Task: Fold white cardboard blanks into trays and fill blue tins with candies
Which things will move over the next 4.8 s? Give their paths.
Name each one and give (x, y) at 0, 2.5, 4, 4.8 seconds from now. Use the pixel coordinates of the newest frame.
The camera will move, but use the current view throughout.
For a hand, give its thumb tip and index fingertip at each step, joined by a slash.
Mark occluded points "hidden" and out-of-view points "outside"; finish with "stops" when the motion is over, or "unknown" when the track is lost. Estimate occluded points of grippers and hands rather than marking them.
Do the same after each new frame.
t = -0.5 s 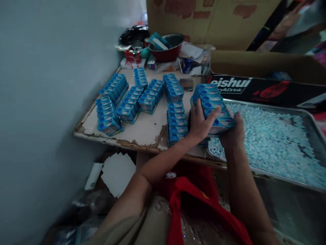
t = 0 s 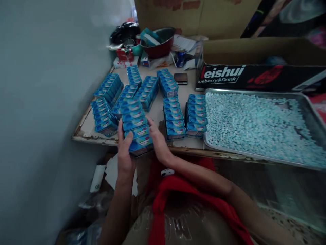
stack of blue tins: (135, 127) hidden (138, 113) (138, 113)
holographic silver sheet: hidden outside (231, 117) (239, 116)
left hand: (133, 132)/(124, 118) outside (242, 182)/(234, 166) (227, 81)/(232, 72)
right hand: (150, 127)/(143, 115) (138, 193)/(140, 188) (299, 94)/(315, 92) (258, 80)/(253, 82)

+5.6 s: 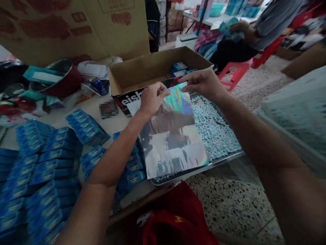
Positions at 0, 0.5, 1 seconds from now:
holographic silver sheet: (173, 133) (170, 105) (149, 111)
left hand: (168, 93)/(166, 93) (141, 69)/(138, 73) (73, 95)/(84, 104)
right hand: (179, 92)/(179, 83) (197, 98)/(195, 78) (199, 105)/(196, 97)

